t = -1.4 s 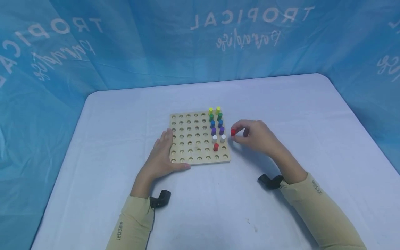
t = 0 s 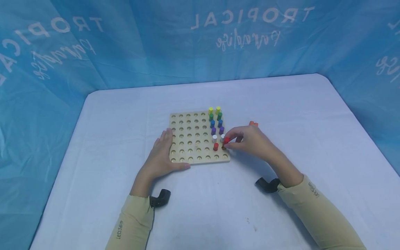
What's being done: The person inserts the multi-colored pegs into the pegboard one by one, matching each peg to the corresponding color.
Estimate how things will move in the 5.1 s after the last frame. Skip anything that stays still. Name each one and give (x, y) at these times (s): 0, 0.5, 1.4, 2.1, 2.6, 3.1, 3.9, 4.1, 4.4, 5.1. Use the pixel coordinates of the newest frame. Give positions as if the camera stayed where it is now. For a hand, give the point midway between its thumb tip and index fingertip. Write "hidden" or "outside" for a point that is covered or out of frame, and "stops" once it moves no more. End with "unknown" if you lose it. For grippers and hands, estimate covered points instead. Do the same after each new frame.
orange peg: (251, 123) (251, 123) (251, 123) (251, 123) (251, 126) (249, 124) (246, 121) (246, 120) (244, 120) (235, 128)
right hand: (226, 145) (224, 148) (224, 150) (243, 126) (250, 128) (248, 127) (244, 123) (245, 122) (244, 122) (233, 132)

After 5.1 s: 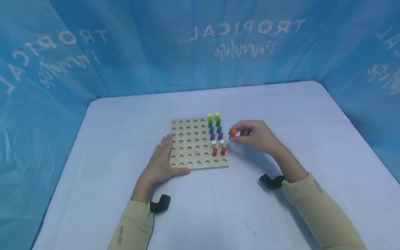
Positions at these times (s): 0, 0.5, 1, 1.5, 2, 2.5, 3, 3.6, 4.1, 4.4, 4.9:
orange peg: (233, 133) (222, 150) (216, 158) stops
right hand: (231, 137) (219, 156) (215, 164) (216, 165) (216, 166) (215, 163) (233, 137) (247, 135) stops

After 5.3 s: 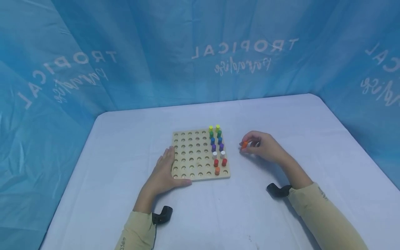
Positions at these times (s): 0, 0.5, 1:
orange peg: (244, 145) (231, 158) hidden
right hand: (243, 148) (230, 161) unknown

